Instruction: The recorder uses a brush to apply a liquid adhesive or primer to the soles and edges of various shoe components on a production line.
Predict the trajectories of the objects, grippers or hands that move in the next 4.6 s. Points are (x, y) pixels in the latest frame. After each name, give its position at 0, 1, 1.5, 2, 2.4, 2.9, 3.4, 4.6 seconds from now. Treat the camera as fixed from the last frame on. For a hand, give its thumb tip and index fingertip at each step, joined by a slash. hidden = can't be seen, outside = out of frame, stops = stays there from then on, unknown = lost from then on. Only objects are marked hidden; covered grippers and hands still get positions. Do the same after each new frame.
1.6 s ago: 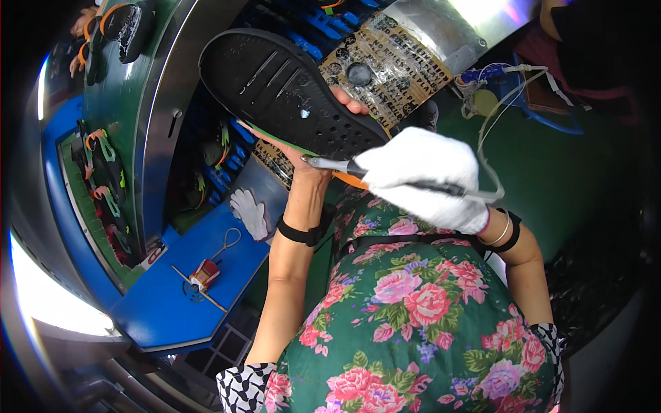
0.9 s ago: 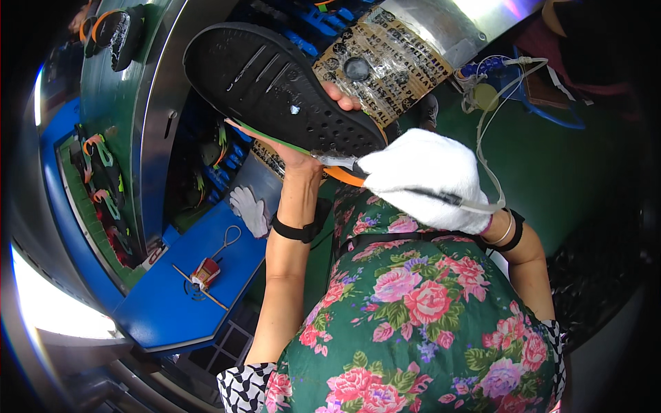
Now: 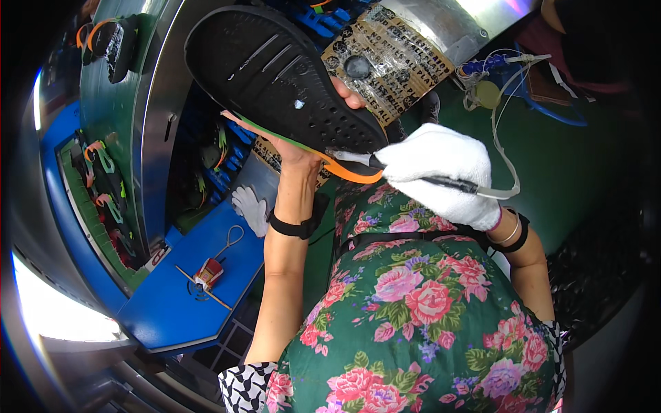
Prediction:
black shoe sole with orange and green trim: (284, 88) (283, 78) (288, 75) (277, 84) (276, 82) (275, 82) (269, 82) (356, 75)
glue brush with feed tube: (405, 170) (413, 171) (405, 180) (417, 171) (396, 189) (412, 177) (409, 174) (402, 202)
left hand: (223, 124)/(323, 78) (216, 122)/(327, 73) (220, 121)/(321, 50) (224, 117)/(322, 69) (225, 111)/(318, 67) (242, 111)/(331, 75) (223, 106)/(319, 74) (261, 57)/(379, 57)
right hand: (401, 180)/(393, 166) (408, 178)/(406, 171) (399, 195)/(391, 179) (411, 193)/(401, 176) (392, 203)/(382, 191) (408, 184)/(401, 172) (407, 180)/(399, 170) (410, 215)/(391, 211)

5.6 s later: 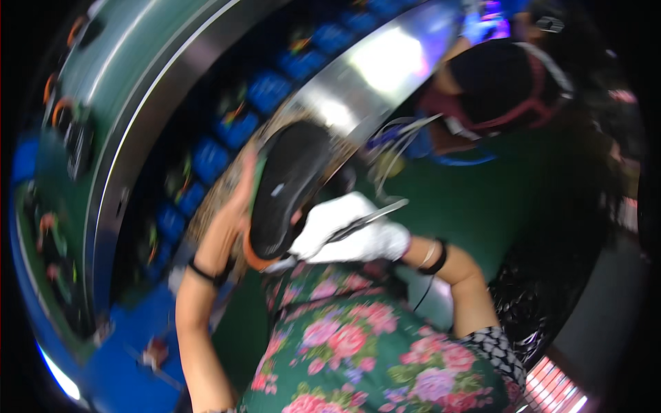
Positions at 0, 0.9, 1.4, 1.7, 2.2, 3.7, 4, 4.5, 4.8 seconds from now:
black shoe sole with orange and green trim: (284, 188) (270, 182) (264, 184) (255, 182) (253, 177) (211, 153) (214, 151) (241, 153) (273, 154)
glue brush with feed tube: (325, 240) (327, 210) (309, 204) (279, 208) (289, 205) (293, 239) (295, 237) (299, 261) (298, 239)
left hand: (246, 147)/(303, 174) (223, 183)/(264, 168) (229, 185)/(286, 162) (236, 199)/(283, 175) (224, 184)/(278, 153) (181, 170)/(235, 122) (176, 173)/(248, 126) (188, 162)/(267, 131) (211, 150)/(272, 141)
right hand: (317, 257)/(309, 250) (320, 219)/(315, 206) (309, 209)/(302, 199) (281, 224)/(254, 206) (291, 214)/(275, 195) (287, 247)/(274, 240) (291, 248)/(276, 240) (296, 274)/(280, 265) (309, 256)/(286, 253)

